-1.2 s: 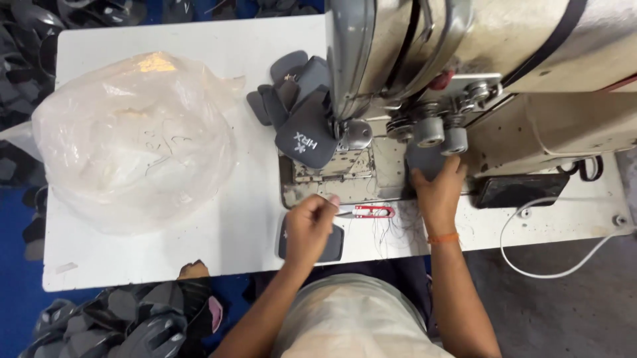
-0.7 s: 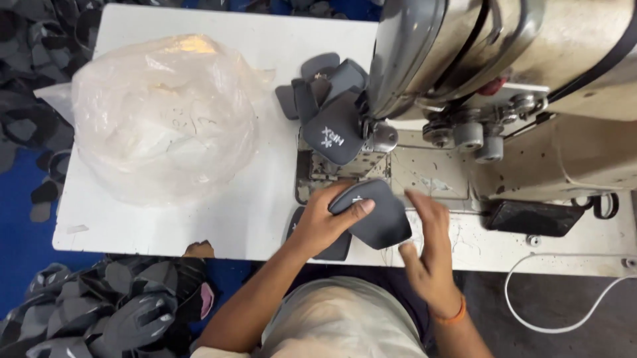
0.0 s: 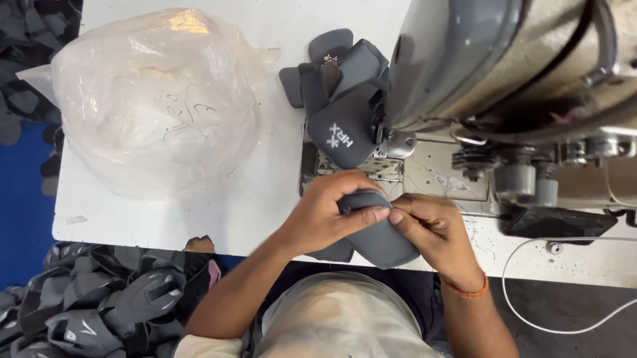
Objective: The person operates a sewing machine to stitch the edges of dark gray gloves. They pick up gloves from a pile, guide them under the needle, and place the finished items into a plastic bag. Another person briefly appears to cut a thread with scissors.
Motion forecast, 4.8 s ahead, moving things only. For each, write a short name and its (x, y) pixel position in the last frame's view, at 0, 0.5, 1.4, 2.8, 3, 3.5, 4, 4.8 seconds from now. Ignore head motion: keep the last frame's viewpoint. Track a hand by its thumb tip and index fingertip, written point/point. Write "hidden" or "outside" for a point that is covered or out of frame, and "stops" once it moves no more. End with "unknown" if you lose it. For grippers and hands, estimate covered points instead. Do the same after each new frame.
dark gray HRX fabric piece: (376, 229) (362, 167) (360, 150) (354, 142) (350, 142) (357, 149) (354, 146) (353, 120)
left hand: (385, 212)/(381, 197) (364, 128)/(361, 113) (371, 127)/(348, 114) (357, 155)/(361, 152) (362, 176)/(360, 173) (374, 184)/(371, 194) (374, 186)/(371, 191) (360, 160)/(353, 173)
right hand: (393, 213)/(386, 212) (380, 147)/(390, 158) (385, 153)/(394, 151) (398, 188)/(392, 176) (381, 187)/(373, 181) (392, 189)/(384, 192) (385, 191)/(381, 198) (384, 166)/(383, 178)

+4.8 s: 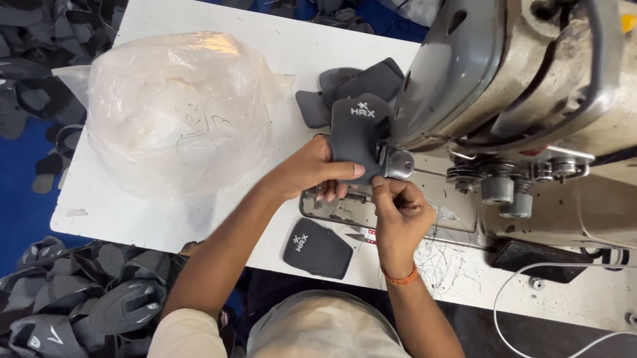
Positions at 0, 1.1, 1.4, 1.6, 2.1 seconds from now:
dark gray HRX fabric piece: (357, 136) (338, 152) (344, 178) (345, 177) (347, 158)
left hand: (360, 171)/(352, 182) (332, 164)/(322, 173) (347, 208)/(339, 228) (356, 209)/(352, 230) (359, 182)/(356, 197)
right hand: (380, 179)/(378, 190) (383, 178)/(383, 190) (374, 195)/(370, 199) (373, 194)/(370, 202) (612, 230)/(604, 217)

